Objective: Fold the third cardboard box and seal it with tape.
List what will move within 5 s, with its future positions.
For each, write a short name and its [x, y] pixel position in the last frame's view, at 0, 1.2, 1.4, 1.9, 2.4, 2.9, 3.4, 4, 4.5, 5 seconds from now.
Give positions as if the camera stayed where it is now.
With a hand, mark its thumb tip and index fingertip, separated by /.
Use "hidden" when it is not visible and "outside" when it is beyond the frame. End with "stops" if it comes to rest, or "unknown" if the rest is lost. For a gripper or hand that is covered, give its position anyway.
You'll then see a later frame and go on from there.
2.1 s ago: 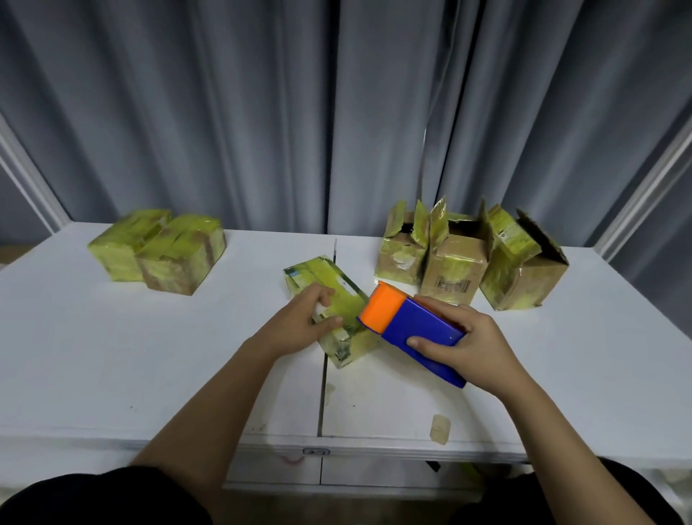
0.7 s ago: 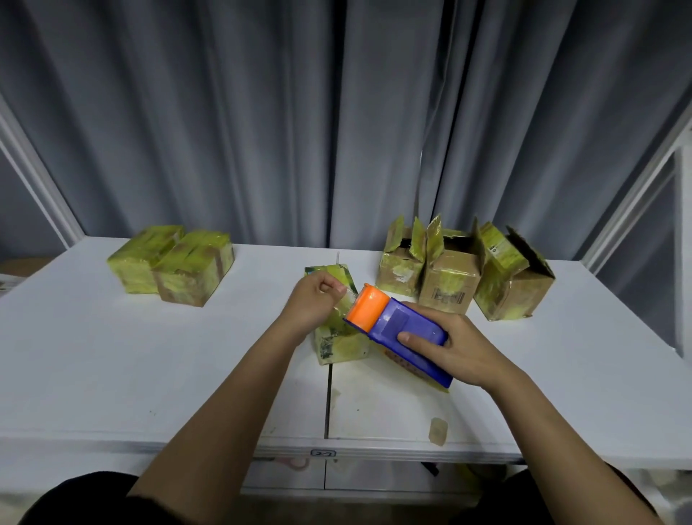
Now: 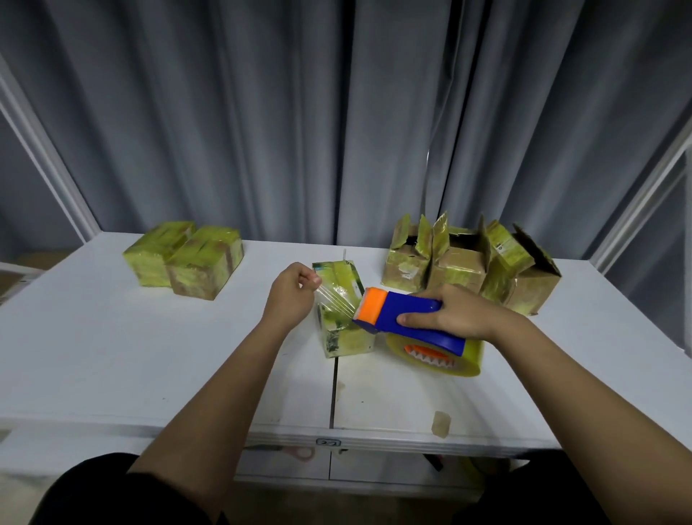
green and white taped box: [343, 308] [343, 308] [343, 308] [343, 308] [343, 308] [341, 303] [334, 298] stops
blue and orange tape dispenser: [419, 330] [413, 306] [410, 298] [402, 298] [401, 300] [402, 304] [385, 310] [376, 317] stops
left hand: [315, 276]/[317, 279] [305, 310]/[304, 320] [306, 305]/[301, 315] [304, 318]/[301, 329] [322, 328]/[324, 338] [352, 345]/[342, 294] [346, 325]/[336, 282] [342, 331]/[336, 283] [327, 328]/[335, 282] [318, 299]/[324, 289]
right hand: [396, 312]/[397, 312] [384, 291]/[395, 282] [382, 286]/[392, 274] [373, 289]/[384, 278] [375, 292]/[384, 284] [377, 293]/[388, 286] [366, 294]/[376, 280] [370, 320]/[368, 296] [387, 339]/[396, 286] [384, 333]/[374, 278]

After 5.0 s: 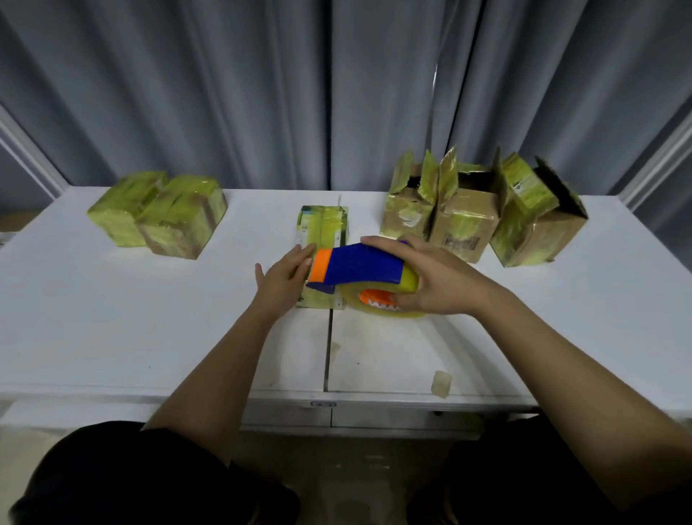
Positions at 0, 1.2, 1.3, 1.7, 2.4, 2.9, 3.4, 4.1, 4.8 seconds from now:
green and white taped box: [320, 253] [323, 257] [323, 257] [327, 253] [340, 253] [340, 252] [340, 252] [338, 253] [323, 274]
blue and orange tape dispenser: [365, 277] [406, 287] [409, 286] [407, 286] [429, 307] [412, 300] [401, 303] [429, 292] [429, 300]
left hand: [306, 256]/[314, 244] [312, 261]/[319, 251] [312, 262]/[317, 249] [340, 256]/[338, 242] [341, 255]/[347, 241] [357, 268]/[350, 241] [349, 272]/[348, 241] [353, 272]/[347, 242] [320, 278]/[324, 257]
right hand: [378, 297]/[366, 233] [408, 305]/[401, 261] [416, 299]/[403, 256] [406, 291]/[388, 254] [432, 320]/[403, 265] [407, 293]/[380, 270] [394, 297]/[370, 274] [410, 320]/[410, 287] [341, 280]/[350, 278]

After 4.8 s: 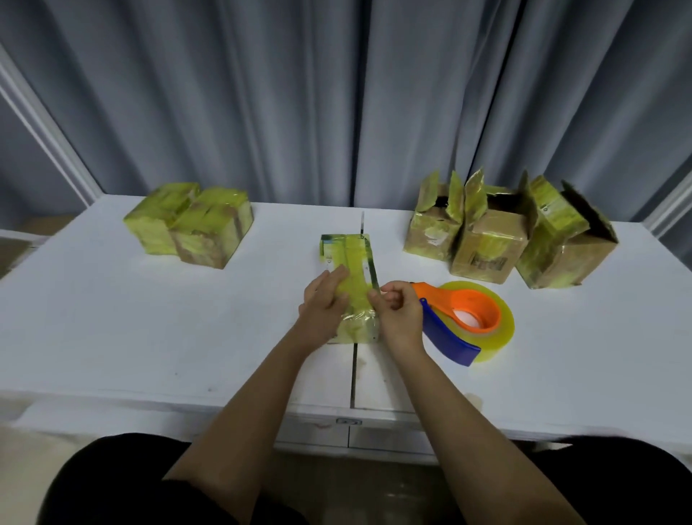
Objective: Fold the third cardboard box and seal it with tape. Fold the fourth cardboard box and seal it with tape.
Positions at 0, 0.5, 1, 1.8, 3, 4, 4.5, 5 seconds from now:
green and white taped box: [350, 288] [347, 293] [358, 296] [359, 293] [357, 294] [260, 224] [257, 230] [257, 230]
left hand: [350, 292]/[353, 271] [315, 310]/[315, 322] [311, 305]/[318, 302] [340, 322]/[314, 277] [344, 328]/[301, 312] [261, 245]/[229, 245] [310, 232]/[299, 208] [340, 234]/[347, 222]
right hand: [370, 295]/[380, 293] [376, 337]/[376, 312] [345, 297]/[330, 277] [342, 294]/[327, 278] [342, 293]/[327, 279] [292, 244]/[288, 232] [426, 222]/[420, 208] [411, 198]/[411, 192]

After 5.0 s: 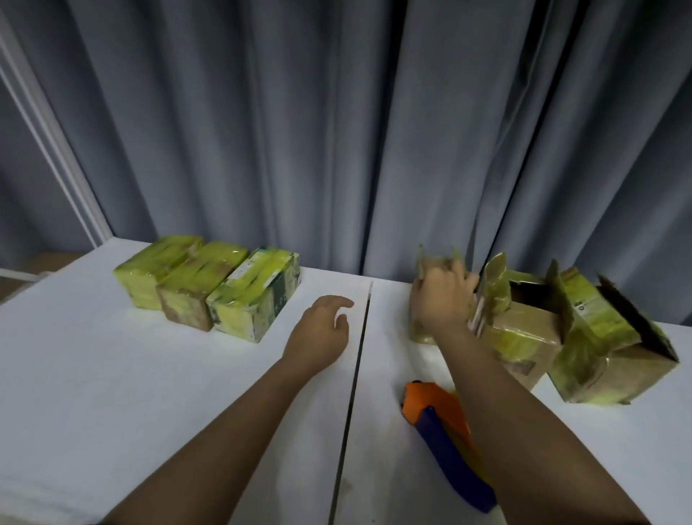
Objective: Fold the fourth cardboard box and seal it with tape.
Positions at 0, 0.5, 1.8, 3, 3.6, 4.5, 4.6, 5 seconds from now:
blue and orange tape dispenser: [452, 438] [452, 438] [452, 438] [500, 386] [429, 353] [409, 352] [403, 349] [396, 342]
small brown box with yellow tape: [441, 301] [298, 414] [334, 437] [377, 419] stops
left hand: [340, 312]/[351, 298] [239, 396]/[236, 373] [298, 431]/[310, 367] [363, 336]/[375, 312] [356, 277]/[358, 271] [326, 320]/[335, 309] [319, 319]/[327, 310] [307, 320]/[319, 316]
right hand: [425, 277]/[426, 270] [338, 408]/[325, 391] [380, 426]/[367, 409] [495, 345]/[476, 327] [422, 308]/[444, 287] [404, 346]/[386, 278] [397, 360]/[369, 286] [402, 338]/[360, 279]

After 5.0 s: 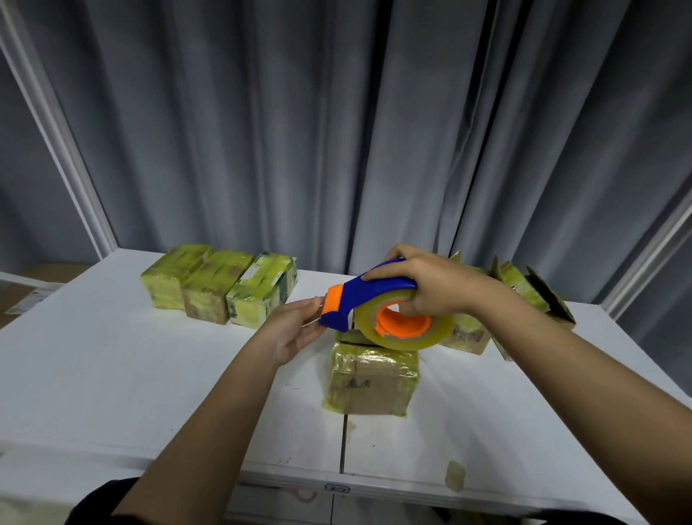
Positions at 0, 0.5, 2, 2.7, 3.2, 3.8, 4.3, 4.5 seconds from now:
blue and orange tape dispenser: [389, 306] [393, 306] [366, 322] [368, 324] [373, 326] [420, 340] [445, 343] [454, 363]
left hand: [320, 303]/[328, 301] [334, 315]/[337, 308] [326, 354]/[322, 339] [363, 372]/[347, 335] [359, 367]/[353, 347] [356, 364]/[356, 339] [365, 366]/[363, 346] [365, 366]/[367, 350]
right hand: [391, 308]/[361, 270] [399, 306]/[365, 271] [376, 322]/[346, 295] [376, 322]/[347, 294] [378, 321]/[343, 294] [427, 340]/[396, 296] [449, 339]/[421, 297] [460, 367]/[436, 317]

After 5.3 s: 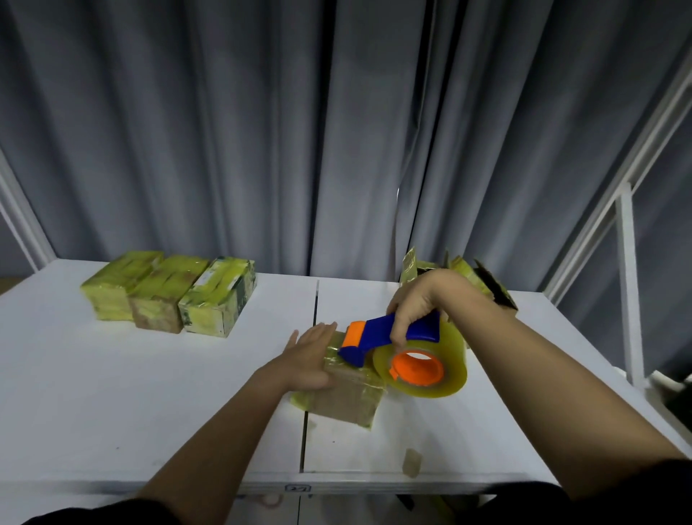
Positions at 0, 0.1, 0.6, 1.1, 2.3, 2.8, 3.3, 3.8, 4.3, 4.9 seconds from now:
blue and orange tape dispenser: [405, 352] [403, 350] [419, 363] [442, 379] [414, 432] [401, 428] [384, 406] [388, 428] [370, 405] [399, 373]
small brown box with yellow tape: [339, 382] [339, 382] [342, 380] [340, 372] [335, 368] [335, 366] [311, 343] stops
left hand: [337, 380]/[336, 320] [355, 384]/[337, 323] [359, 385]/[336, 321] [335, 335]/[336, 316] [349, 340]/[332, 307] [353, 338]/[330, 324] [335, 335]/[320, 306] [347, 345]/[322, 306] [340, 346]/[323, 306] [341, 347]/[320, 307]
right hand: [395, 355]/[396, 337] [383, 359]/[384, 334] [397, 355]/[388, 328] [422, 375]/[414, 350] [385, 412]/[389, 363] [369, 403]/[378, 362] [358, 398]/[372, 343] [352, 397]/[364, 373] [334, 390]/[354, 381] [379, 376]/[386, 323]

